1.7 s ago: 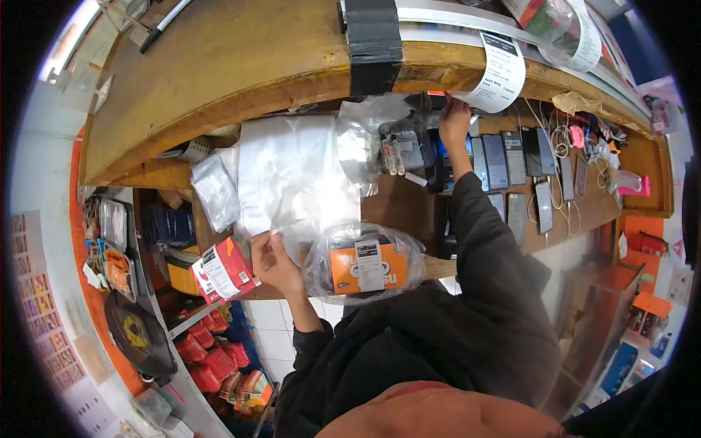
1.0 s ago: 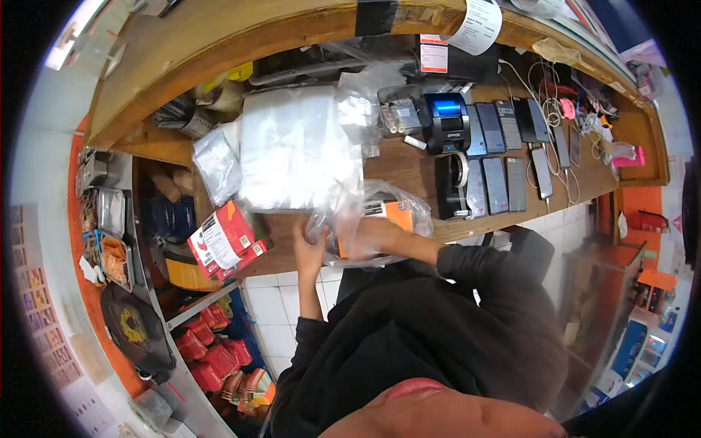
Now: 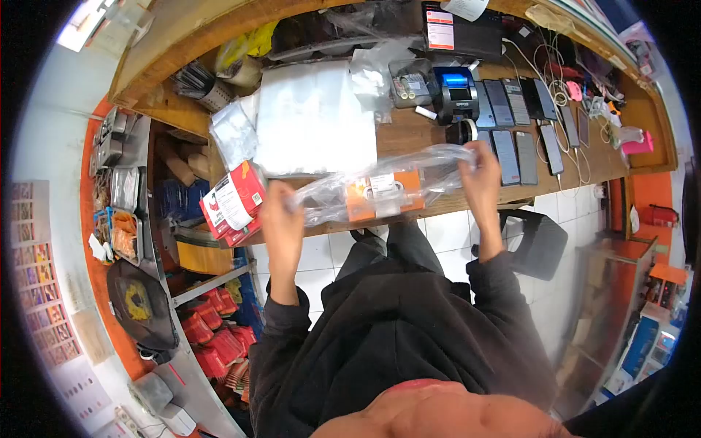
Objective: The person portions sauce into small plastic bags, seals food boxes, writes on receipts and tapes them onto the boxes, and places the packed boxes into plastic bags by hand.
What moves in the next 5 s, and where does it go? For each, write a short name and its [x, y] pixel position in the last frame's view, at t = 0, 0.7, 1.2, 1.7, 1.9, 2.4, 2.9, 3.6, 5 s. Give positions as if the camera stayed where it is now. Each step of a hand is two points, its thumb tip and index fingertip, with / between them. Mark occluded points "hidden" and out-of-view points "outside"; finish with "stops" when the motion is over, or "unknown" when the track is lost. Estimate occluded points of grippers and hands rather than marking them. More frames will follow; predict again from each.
orange food box: [384, 195] [391, 209] [389, 202] [386, 205] [389, 195] [400, 206] [392, 182] [348, 201] [368, 184]
clear plastic carrier bag: [383, 188] [391, 194] [388, 193] [396, 197] [402, 214] [397, 226] [399, 207] [332, 196] [355, 190]
left hand: [308, 200]/[299, 189] [303, 213]/[329, 216] [388, 257]/[379, 222] [385, 213]/[387, 203] [413, 213]/[412, 206] [406, 216]/[406, 206] [404, 213]/[402, 207] [345, 186]/[356, 198] [354, 196]/[351, 191]
right hand: [462, 161]/[468, 153] [466, 159]/[460, 152] [381, 233]/[385, 203] [462, 214]/[462, 171] [402, 232]/[391, 200] [394, 192]/[383, 192] [418, 88]/[419, 87] [354, 181]/[354, 179] [373, 212]/[376, 216]

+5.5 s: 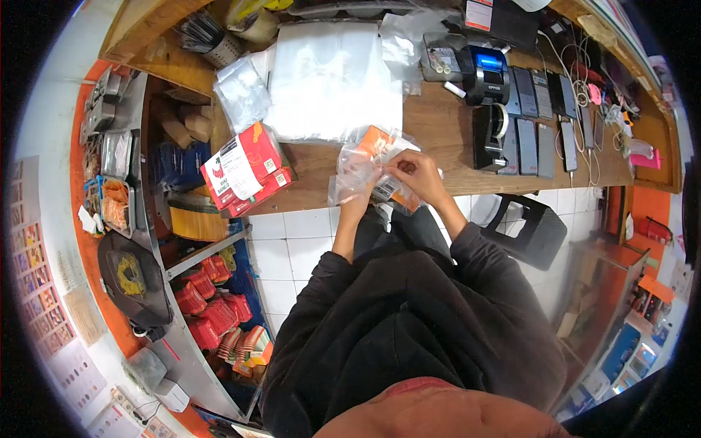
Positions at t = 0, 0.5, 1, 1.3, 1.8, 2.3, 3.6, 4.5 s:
orange food box: [389, 166] [389, 167] [389, 168] [402, 168] [463, 126] stops
clear plastic carrier bag: [375, 168] [375, 168] [382, 180] [404, 172] [460, 116] stops
clear plastic carrier bag: hidden hidden hidden hidden hidden [324, 117] [411, 125] [320, 136]
left hand: [378, 172]/[376, 168] [379, 173]/[373, 167] [389, 190]/[378, 172] [416, 187]/[419, 179] [384, 117]/[375, 98] [311, 106]/[318, 103] [393, 118]/[375, 92] [325, 157]/[320, 150]
right hand: [391, 168]/[394, 166] [389, 171]/[391, 168] [394, 153]/[396, 151] [432, 194]/[442, 172] [404, 120]/[406, 115] [320, 90]/[321, 89] [428, 57]/[409, 71] [327, 83]/[330, 69]

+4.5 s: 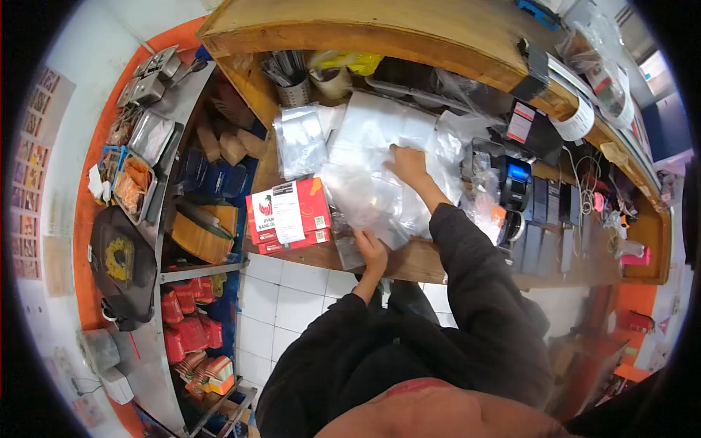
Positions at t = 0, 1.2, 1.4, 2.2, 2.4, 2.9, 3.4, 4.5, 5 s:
clear plastic carrier bag: [367, 208] [524, 236] [526, 225] [529, 189] [529, 200] [545, 216] [537, 231] [442, 262] [440, 212]
left hand: [367, 228]/[363, 220] [413, 200]/[412, 194] [527, 217]/[526, 225] [565, 186]/[563, 185] [569, 191]/[568, 191] [579, 208]/[578, 212] [561, 235]/[560, 238] [465, 318]/[462, 328] [456, 234]/[441, 267]
right hand: [385, 162]/[390, 150] [609, 223]/[600, 228] [619, 214]/[612, 219] [627, 193]/[623, 197] [613, 198]/[608, 203] [628, 213]/[623, 217] [613, 241]/[613, 243] [500, 309]/[502, 311] [569, 256]/[571, 255]

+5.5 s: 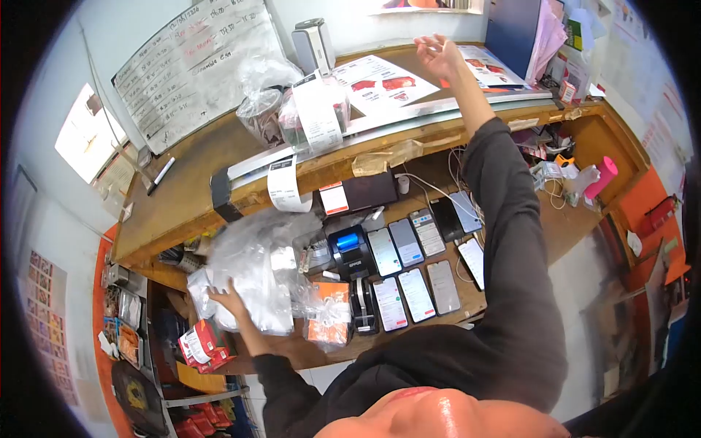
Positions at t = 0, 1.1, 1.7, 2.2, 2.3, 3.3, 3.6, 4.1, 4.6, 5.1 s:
orange food box: [330, 313] [330, 313] [330, 313] [330, 313] [330, 313] [330, 313] [330, 313] [310, 308] [317, 306] [312, 319]
clear plastic carrier bag: [324, 313] [324, 313] [324, 313] [324, 313] [324, 313] [324, 313] [324, 313] [308, 312] [314, 310] [307, 315]
white paper receipt: hidden hidden [403, 7] [440, 20] [383, 175] [366, 351] [372, 348] [309, 326] [315, 325] [312, 341]
left hand: [225, 280]/[206, 285] [280, 296]/[283, 307] [277, 311]/[274, 313] [253, 329]/[250, 327] [277, 315]/[267, 307] [369, 341]/[373, 340] [362, 343]/[359, 342] [301, 332]/[298, 335] [298, 334]/[299, 333] [296, 308]/[296, 296]
right hand: [428, 32]/[415, 35] [399, 35]/[397, 35] [407, 11]/[423, 14] [426, 20]/[433, 7] [391, 168]/[385, 156] [367, 364]/[363, 371] [373, 359]/[370, 365] [322, 323]/[322, 306] [338, 318]/[337, 311] [313, 309]/[308, 295]

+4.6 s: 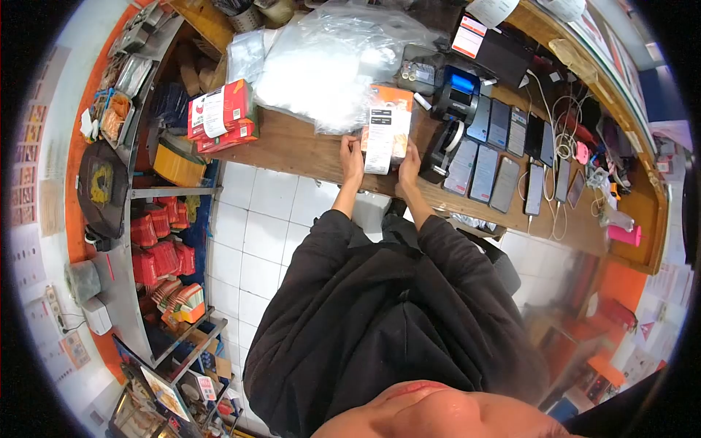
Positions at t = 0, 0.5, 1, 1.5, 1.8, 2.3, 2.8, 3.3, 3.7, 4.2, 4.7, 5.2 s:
orange food box: [389, 123] [389, 131] [619, 119] [641, 64] [616, 35] hidden hidden hidden hidden hidden hidden hidden
clear plastic carrier bag: [384, 125] [388, 123] [629, 105] hidden [623, 33] hidden hidden hidden hidden hidden hidden hidden
clear plastic carrier bag: [334, 60] [334, 60] [334, 60] [334, 60] [334, 60] [334, 60] [315, 52] [321, 95] [292, 147] [314, 187] [325, 218] [314, 248]
white paper receipt: [379, 140] [384, 155] hidden [630, 29] hidden hidden hidden hidden hidden hidden hidden hidden
left hand: [359, 140]/[359, 139] [414, 106]/[416, 95] [457, 132]/[457, 98] [400, 77]/[399, 70] [384, 61]/[385, 60] [339, 90]/[348, 111] [240, 131]/[248, 135] [255, 85]/[254, 82] [188, 165]/[176, 146] [237, 202]/[236, 175] [220, 234]/[219, 220] [233, 232]/[251, 238]
right hand: [407, 146]/[406, 140] [394, 122]/[395, 105] unknown

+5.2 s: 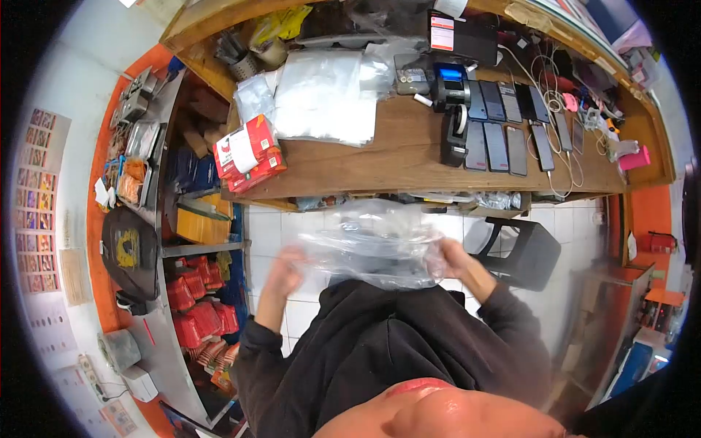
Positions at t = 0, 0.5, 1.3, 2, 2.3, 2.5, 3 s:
clear plastic carrier bag: [370, 246] [360, 196] [357, 171] [337, 155] stops
stack of two red food boxes: [249, 153] [249, 153] [249, 153] [247, 151] [245, 168] [262, 160] [364, 166]
left hand: [289, 245]/[308, 249] [282, 180]/[292, 178] [365, 182]/[363, 154] [207, 146]/[205, 148] [217, 170]/[230, 169] [222, 164]/[234, 159] [334, 157]/[333, 154]
right hand: [425, 239]/[412, 237] [423, 198]/[423, 191] [370, 184]/[367, 159] [267, 125]/[276, 125] [245, 145]/[266, 141] [269, 141]/[291, 136] [381, 148]/[386, 154]

